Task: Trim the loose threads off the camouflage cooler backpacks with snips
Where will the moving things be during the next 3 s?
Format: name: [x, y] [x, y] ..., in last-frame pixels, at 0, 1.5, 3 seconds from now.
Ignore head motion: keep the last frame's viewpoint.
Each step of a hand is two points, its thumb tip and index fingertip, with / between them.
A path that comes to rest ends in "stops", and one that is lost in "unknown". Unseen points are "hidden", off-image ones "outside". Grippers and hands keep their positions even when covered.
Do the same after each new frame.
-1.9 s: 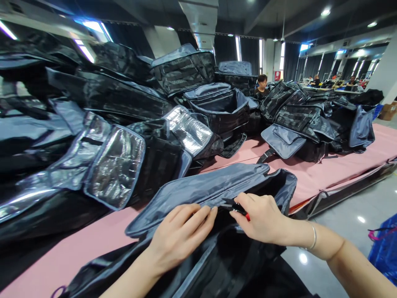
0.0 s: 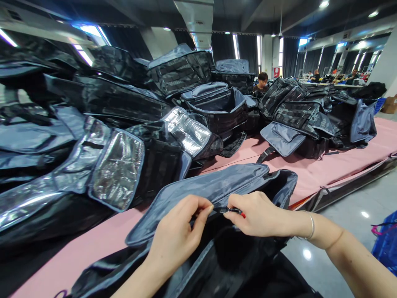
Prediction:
camouflage cooler backpack: [208, 236] [199, 240] [199, 244]
red-handled thread snips: [232, 211] [264, 172] hidden
right hand: [228, 215]/[232, 212] [228, 188]/[228, 190] [225, 189]/[222, 189]

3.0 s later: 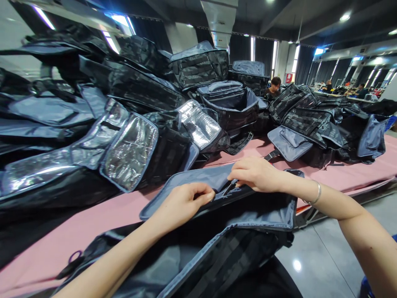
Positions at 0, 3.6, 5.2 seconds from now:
camouflage cooler backpack: [205, 232] [204, 178] [219, 192]
red-handled thread snips: hidden [283, 228] [263, 213]
left hand: [215, 196]/[211, 204] [209, 197]/[204, 199] [238, 233]/[237, 232]
right hand: [234, 183]/[231, 183] [289, 226]/[274, 224] [254, 211]/[259, 221]

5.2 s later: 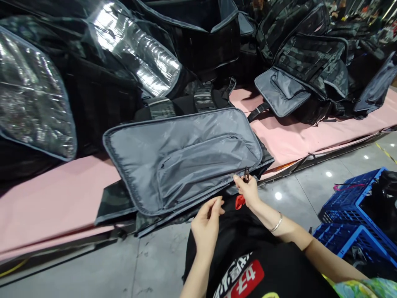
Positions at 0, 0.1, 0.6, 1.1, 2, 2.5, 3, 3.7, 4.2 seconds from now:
camouflage cooler backpack: [186, 157] [187, 159] [182, 162] [179, 164] [178, 165] [179, 164] [180, 163] stops
red-handled thread snips: [246, 177] [248, 179] [242, 188] [240, 183] [230, 184] [231, 185] [247, 191] [234, 196] [237, 192]
left hand: [217, 200]/[217, 197] [217, 199]/[218, 198] [209, 192]/[212, 201] [212, 193]/[213, 201] [208, 195]/[214, 198] [210, 194]/[214, 199] [209, 192]/[215, 198] [213, 193]/[219, 200] [208, 194]/[215, 201]
right hand: [235, 176]/[242, 184] [235, 178]/[243, 186] [239, 195]/[240, 187] [238, 185]/[239, 185] [229, 186]/[233, 185] [227, 187]/[232, 186] [242, 193]/[242, 189] [232, 199]/[234, 195] [235, 198]/[238, 191]

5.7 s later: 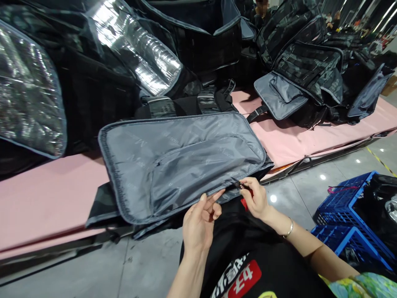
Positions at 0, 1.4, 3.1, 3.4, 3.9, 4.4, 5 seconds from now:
camouflage cooler backpack: [181, 161] [191, 154] [178, 156] [179, 157] [184, 157] [187, 155] [190, 157]
red-handled thread snips: [241, 186] [245, 160] [261, 181] [261, 181] [265, 183] [269, 173] [259, 163]
left hand: [209, 193]/[215, 198] [208, 181]/[207, 184] [174, 234]/[170, 232] [180, 230]/[175, 233] [180, 222]/[177, 225] [176, 222]/[175, 226] [160, 217]/[158, 220]
right hand: [238, 193]/[237, 186] [240, 164]/[244, 166] [255, 180]/[258, 181] [255, 179]/[259, 183] [259, 182]/[259, 186] [264, 169]/[260, 169] [252, 162]/[254, 159]

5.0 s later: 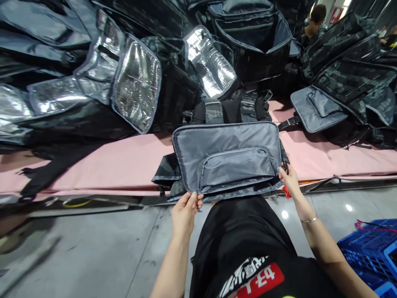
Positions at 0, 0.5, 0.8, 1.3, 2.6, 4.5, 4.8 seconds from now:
camouflage cooler backpack: [228, 151] [237, 187] [237, 185] [240, 181] [237, 177] [231, 156] [236, 156]
red-handled thread snips: [285, 170] [297, 181] [288, 179] [304, 173] [242, 212] [291, 173] [291, 175]
right hand: [280, 167]/[281, 165] [289, 180]/[288, 182] [280, 180]/[282, 181] [294, 172]/[293, 173] [235, 214]/[236, 210] [294, 174]/[287, 168] [295, 175]/[285, 171]

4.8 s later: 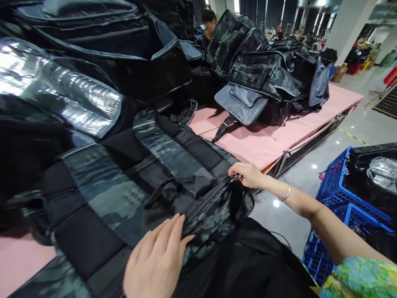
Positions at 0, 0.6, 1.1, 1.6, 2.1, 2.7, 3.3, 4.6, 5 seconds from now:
camouflage cooler backpack: [146, 199] [136, 201] [119, 213] [110, 219] [140, 214] [120, 216] [110, 222] [119, 218] [111, 232]
red-handled thread snips: [238, 176] [253, 193] [230, 203] [229, 203] [236, 190] [216, 200] [215, 186] [198, 169] [203, 178]
left hand: [187, 234]/[183, 213] [133, 257]/[143, 239] [175, 260]/[175, 267] [210, 227]/[221, 227] [200, 262]/[205, 268] outside/[9, 281] outside unknown
right hand: [242, 174]/[230, 176] [246, 193]/[248, 196] [219, 210]/[227, 205] [221, 210]/[227, 206] [226, 195]/[231, 191] [205, 202]/[205, 196] [202, 191]/[208, 196] [180, 176]/[195, 177] [184, 188]/[193, 193]

